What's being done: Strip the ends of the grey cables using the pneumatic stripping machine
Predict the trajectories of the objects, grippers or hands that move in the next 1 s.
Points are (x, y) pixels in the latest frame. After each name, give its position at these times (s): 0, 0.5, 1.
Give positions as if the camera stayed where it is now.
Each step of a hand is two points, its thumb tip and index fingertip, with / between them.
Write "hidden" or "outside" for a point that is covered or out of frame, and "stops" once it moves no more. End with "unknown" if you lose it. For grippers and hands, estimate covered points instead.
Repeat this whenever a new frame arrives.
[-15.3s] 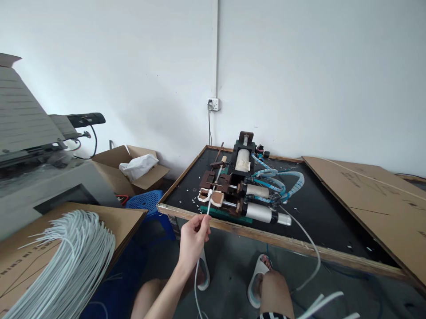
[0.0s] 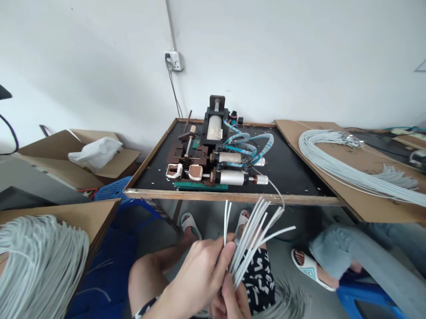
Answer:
single grey cable: (225, 232) (220, 234) (180, 191)
left hand: (235, 246)/(239, 261) (224, 236)/(236, 233) (182, 190)/(190, 192)

